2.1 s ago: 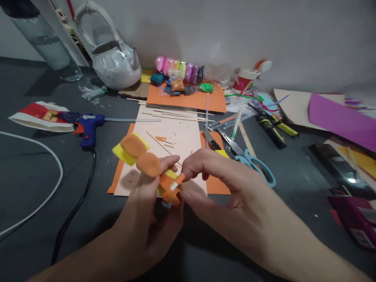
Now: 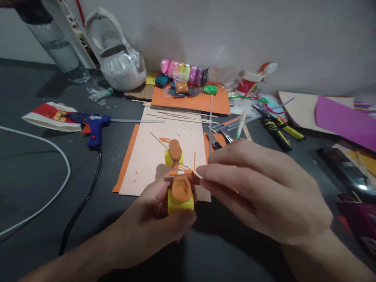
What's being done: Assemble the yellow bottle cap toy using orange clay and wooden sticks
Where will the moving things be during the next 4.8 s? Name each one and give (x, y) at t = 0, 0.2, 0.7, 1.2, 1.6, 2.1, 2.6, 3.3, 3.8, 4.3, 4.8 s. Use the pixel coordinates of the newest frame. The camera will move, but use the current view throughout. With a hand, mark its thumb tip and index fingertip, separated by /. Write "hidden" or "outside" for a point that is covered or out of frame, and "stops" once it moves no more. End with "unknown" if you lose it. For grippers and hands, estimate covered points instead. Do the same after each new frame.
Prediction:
yellow bottle cap toy with orange clay: (179, 179) (171, 172) (173, 174) (174, 174) (173, 174) (174, 174) (182, 180) (184, 181) (182, 182) (186, 183) (187, 186)
left hand: (200, 204)/(194, 204) (193, 198)/(193, 177) (188, 212)/(189, 177) (196, 198)/(190, 210) (195, 195)/(187, 218) (195, 197)/(192, 203) (204, 205)/(195, 209) (205, 207)/(199, 206) (206, 206)/(198, 210) (198, 204)/(204, 209) (191, 198)/(214, 210)
right hand: (203, 177)/(195, 177) (193, 171)/(199, 189) (188, 174)/(189, 187) (190, 167)/(191, 183) (192, 175)/(182, 183) (198, 166)/(192, 178) (188, 180)/(187, 181) (191, 179)/(191, 180) (192, 180)/(189, 185) (203, 169)/(197, 180) (198, 176)/(194, 181)

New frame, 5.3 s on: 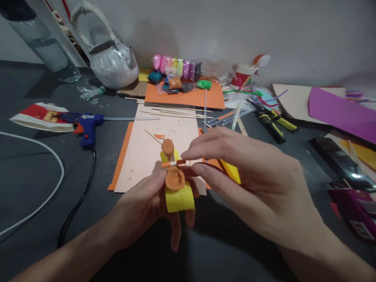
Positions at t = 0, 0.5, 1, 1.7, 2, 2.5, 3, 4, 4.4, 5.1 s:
yellow bottle cap toy with orange clay: (175, 175) (173, 176) (174, 177) (173, 177) (173, 177) (175, 179) (179, 182) (179, 178) stops
yellow utility knife: (227, 168) (227, 168) (227, 168) (227, 168) (227, 168) (227, 168) (227, 168) (234, 143) (231, 180) (230, 179)
left hand: (172, 163)/(200, 176) (171, 164)/(199, 191) (172, 168)/(202, 191) (170, 167)/(197, 190) (170, 168)/(198, 194) (170, 167)/(203, 198) (192, 222)/(206, 178) (186, 189)/(196, 189) (188, 191)/(195, 192) (192, 189)/(193, 190)
right hand: (194, 165)/(182, 164) (197, 175)/(171, 176) (199, 175)/(172, 176) (202, 171)/(173, 172) (200, 174)/(171, 177) (200, 174)/(174, 178) (261, 105)/(247, 102) (237, 154)/(226, 137) (245, 187)/(227, 177) (250, 184)/(229, 176)

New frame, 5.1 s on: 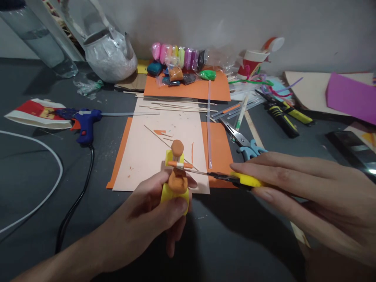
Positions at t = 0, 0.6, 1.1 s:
left hand: (193, 191)/(194, 190) (186, 193)/(196, 190) (193, 194)/(197, 194)

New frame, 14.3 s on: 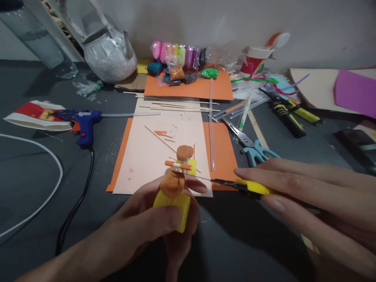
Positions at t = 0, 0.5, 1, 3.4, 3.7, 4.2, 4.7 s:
yellow bottle cap toy with orange clay: (176, 184) (184, 206) (199, 248) (162, 168) (171, 176) (178, 184) (184, 194)
yellow utility knife: (247, 186) (268, 200) (256, 206) hidden (228, 148) (245, 170) (245, 170)
right hand: (268, 195)/(242, 174) (279, 196)/(258, 197) (263, 199)/(247, 207) unknown

